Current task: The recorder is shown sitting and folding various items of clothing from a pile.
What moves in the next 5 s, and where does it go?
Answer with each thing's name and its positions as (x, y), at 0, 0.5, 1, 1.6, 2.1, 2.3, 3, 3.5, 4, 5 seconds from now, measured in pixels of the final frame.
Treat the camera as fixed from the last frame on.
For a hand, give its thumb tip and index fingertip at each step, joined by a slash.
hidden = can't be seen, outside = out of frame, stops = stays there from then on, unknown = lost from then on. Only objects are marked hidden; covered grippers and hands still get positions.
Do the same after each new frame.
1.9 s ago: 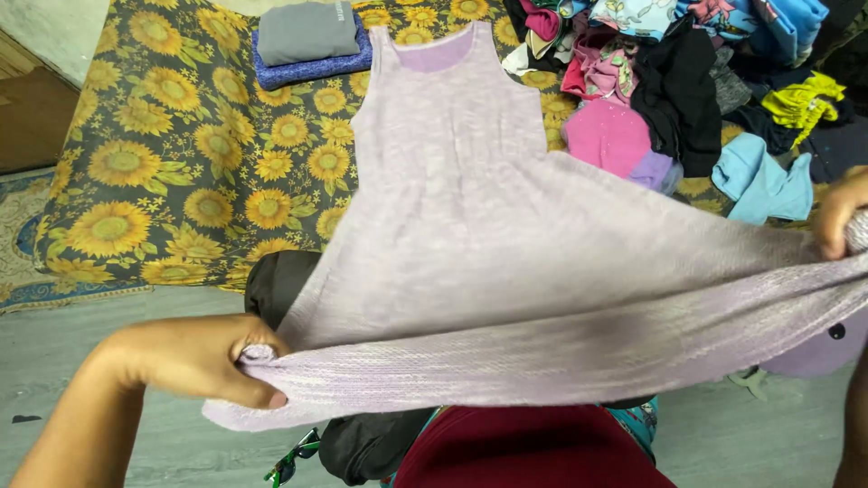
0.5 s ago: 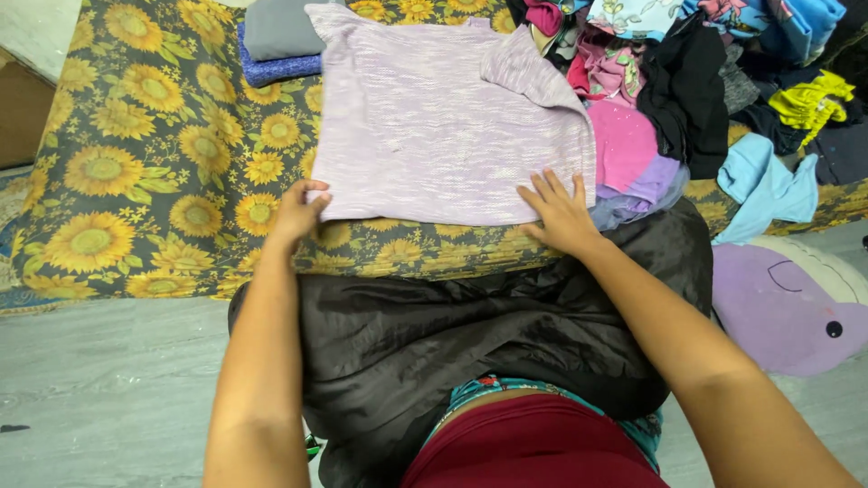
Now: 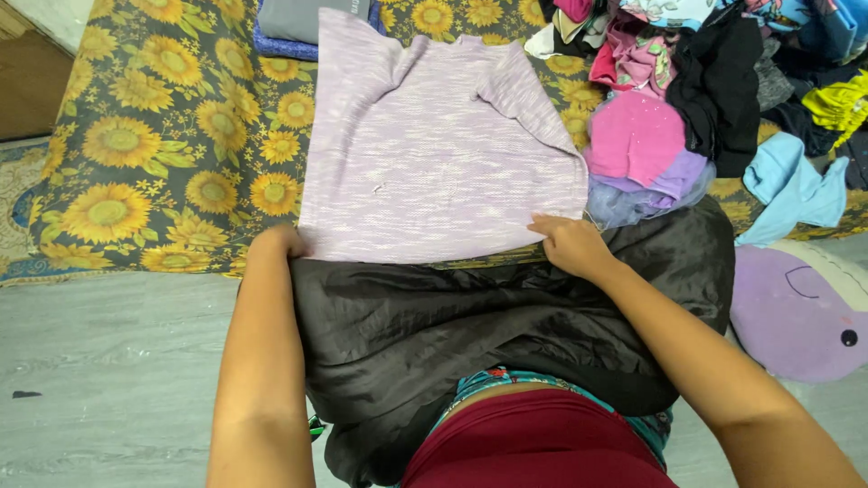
lilac sleeveless dress: (437, 156) (431, 161) (434, 165) (450, 168) (447, 165) (444, 162) (496, 149) (510, 156) (512, 163) (413, 171)
left hand: (308, 251)/(295, 244) (328, 212)/(305, 189) (327, 210)/(315, 190) (328, 217)/(298, 197) (338, 256)/(320, 230) (336, 246)/(322, 227) (538, 217)/(537, 184) (484, 262)/(512, 228) (445, 261)/(456, 239) (338, 236)/(291, 208)
right hand: (549, 238)/(531, 222) (493, 166)/(489, 147) (510, 104)/(513, 94) (500, 162)/(504, 138) (527, 195)/(530, 168) (530, 201)/(534, 175) (558, 205)/(556, 189) (548, 216)/(567, 171) (567, 238)/(581, 208) (465, 193)/(461, 170)

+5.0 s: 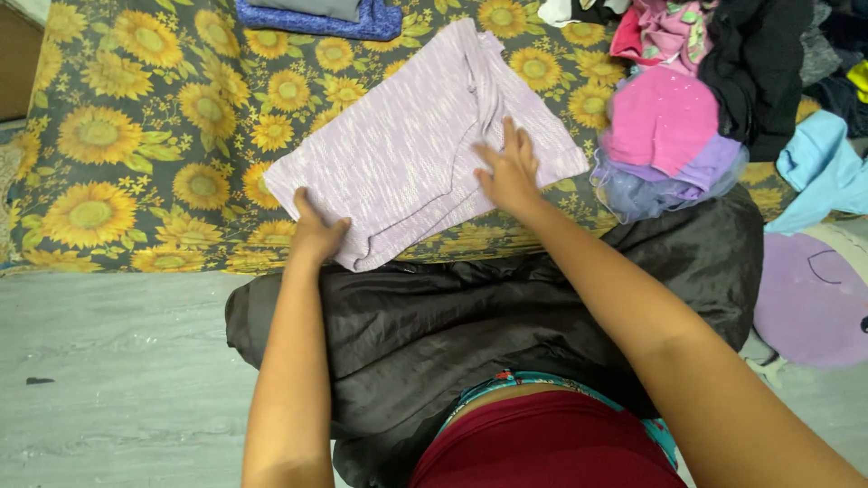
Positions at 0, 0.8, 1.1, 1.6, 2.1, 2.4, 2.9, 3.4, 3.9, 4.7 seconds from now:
lilac sleeveless dress: (423, 149) (419, 153) (427, 153) (435, 159) (440, 157) (441, 155) (446, 145) (453, 135) (474, 133) (478, 136)
left hand: (346, 219)/(296, 190) (331, 228)/(309, 210) (319, 210)/(279, 180) (317, 206)/(283, 179) (319, 210)/(284, 179) (314, 200)/(268, 180) (334, 193)/(269, 162) (347, 162)/(308, 117) (385, 144)/(357, 100) (394, 188)/(368, 144)
right hand: (479, 173)/(475, 149) (559, 122)/(558, 120) (567, 130)/(563, 115) (502, 123)/(502, 103) (544, 102)/(538, 84) (484, 140)/(482, 113) (415, 200)/(417, 165) (367, 211)/(369, 155) (491, 151)/(485, 116) (477, 207)/(461, 177)

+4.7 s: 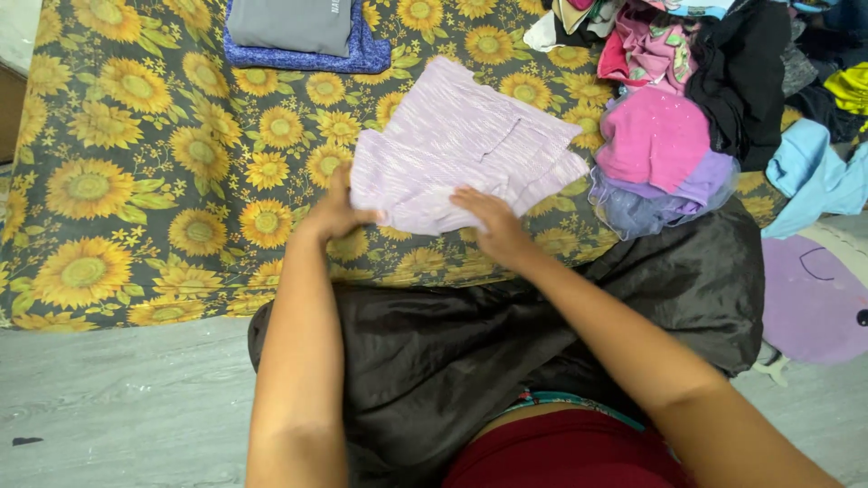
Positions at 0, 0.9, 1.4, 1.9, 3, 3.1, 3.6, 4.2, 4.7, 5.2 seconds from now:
lilac sleeveless dress: (461, 156) (488, 183) (487, 176) (486, 184) (496, 188) (497, 188) (497, 207) (353, 166) (334, 191) (309, 104)
left hand: (382, 212)/(352, 169) (408, 155)/(396, 150) (425, 155)/(410, 159) (425, 146)/(419, 157) (423, 162)/(388, 162) (427, 165)/(390, 167) (452, 194)/(439, 177) (260, 165)/(275, 145) (305, 229)/(252, 191) (273, 150)/(257, 104)
right hand: (465, 226)/(448, 197) (544, 154)/(539, 143) (530, 153)/(546, 151) (490, 140)/(506, 151) (520, 199)/(560, 172) (524, 199)/(568, 169) (538, 184)/(583, 161) (438, 130)/(432, 117) (389, 218)/(399, 160) (369, 127)/(368, 84)

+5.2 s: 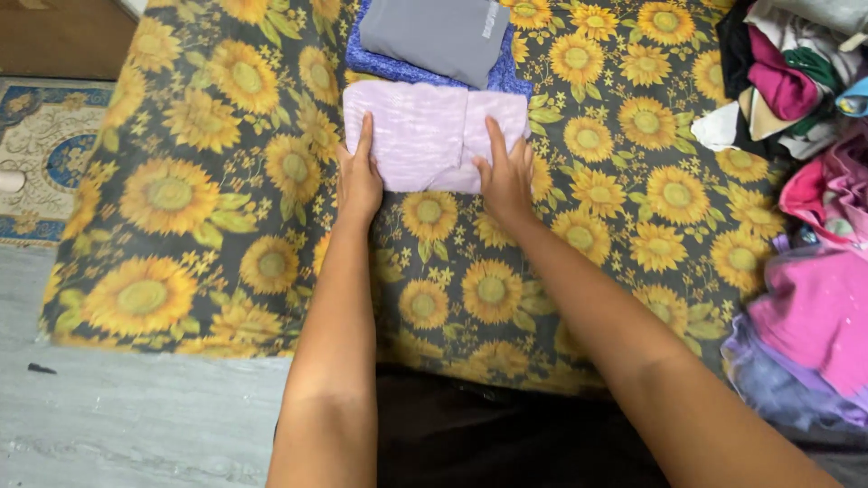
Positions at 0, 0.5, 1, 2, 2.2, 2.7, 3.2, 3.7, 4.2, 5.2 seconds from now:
lilac sleeveless dress: (433, 137) (434, 88) (446, 85) stops
black shorts: outside outside outside outside outside outside outside (737, 384) (687, 300) (627, 287)
left hand: (369, 160)/(368, 111) (373, 122)/(369, 77) (387, 158)/(336, 126) (568, 315)/(567, 273) (579, 334)/(590, 294) (610, 340)/(621, 302) outside outside (606, 51)/(621, 27) outside
right hand: (474, 161)/(490, 118) (477, 116)/(490, 72) (476, 176)/(488, 136) (805, 265)/(832, 245) outside outside outside outside outside outside

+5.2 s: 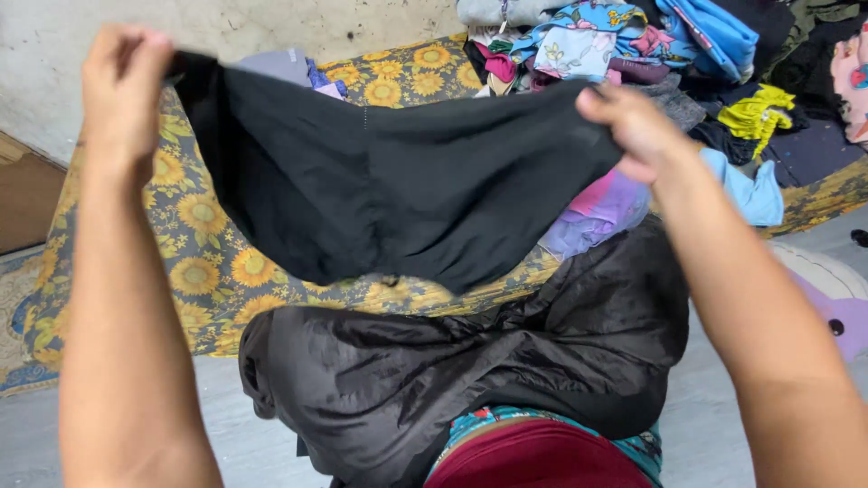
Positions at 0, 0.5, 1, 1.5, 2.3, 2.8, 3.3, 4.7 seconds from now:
black shorts: (387, 183) (419, 206) (411, 199) (416, 183) (354, 76) (408, 216) (406, 201) (412, 205)
left hand: (171, 56)/(162, 46) (403, 201)/(391, 165) (412, 291)/(408, 256) (296, 240)/(297, 222) (130, 60)/(86, 38) (341, 300)/(340, 289) (319, 254)/(317, 245) (344, 256)/(306, 246)
right hand: (582, 98)/(564, 92) (543, 203)/(531, 197) (535, 170)/(529, 160) (583, 122)/(583, 102) outside/(595, 15) (551, 206)/(538, 208) (511, 125)/(501, 132) (508, 216)/(510, 210)

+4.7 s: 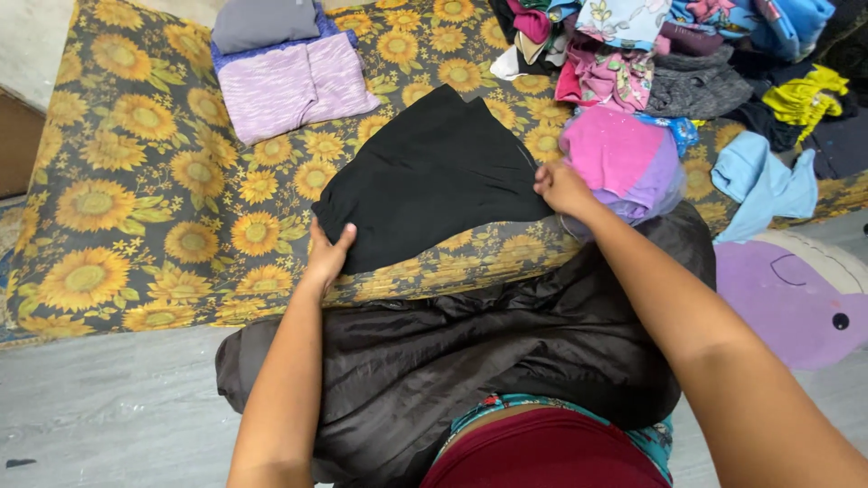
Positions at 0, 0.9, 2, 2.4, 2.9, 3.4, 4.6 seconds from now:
black shorts: (431, 176) (438, 187) (453, 200) (451, 201) stops
left hand: (356, 230)/(314, 215) (358, 233)/(353, 227) (355, 219)/(343, 216) (361, 221)/(349, 221) (356, 230)/(334, 225) (368, 232)/(359, 232) (293, 171)/(302, 173)
right hand: (537, 190)/(539, 183) (454, 212)/(449, 181) (509, 152)/(519, 116) (505, 128)/(505, 122) (444, 163)/(446, 125) (472, 212)/(470, 178) (432, 268)/(421, 236)

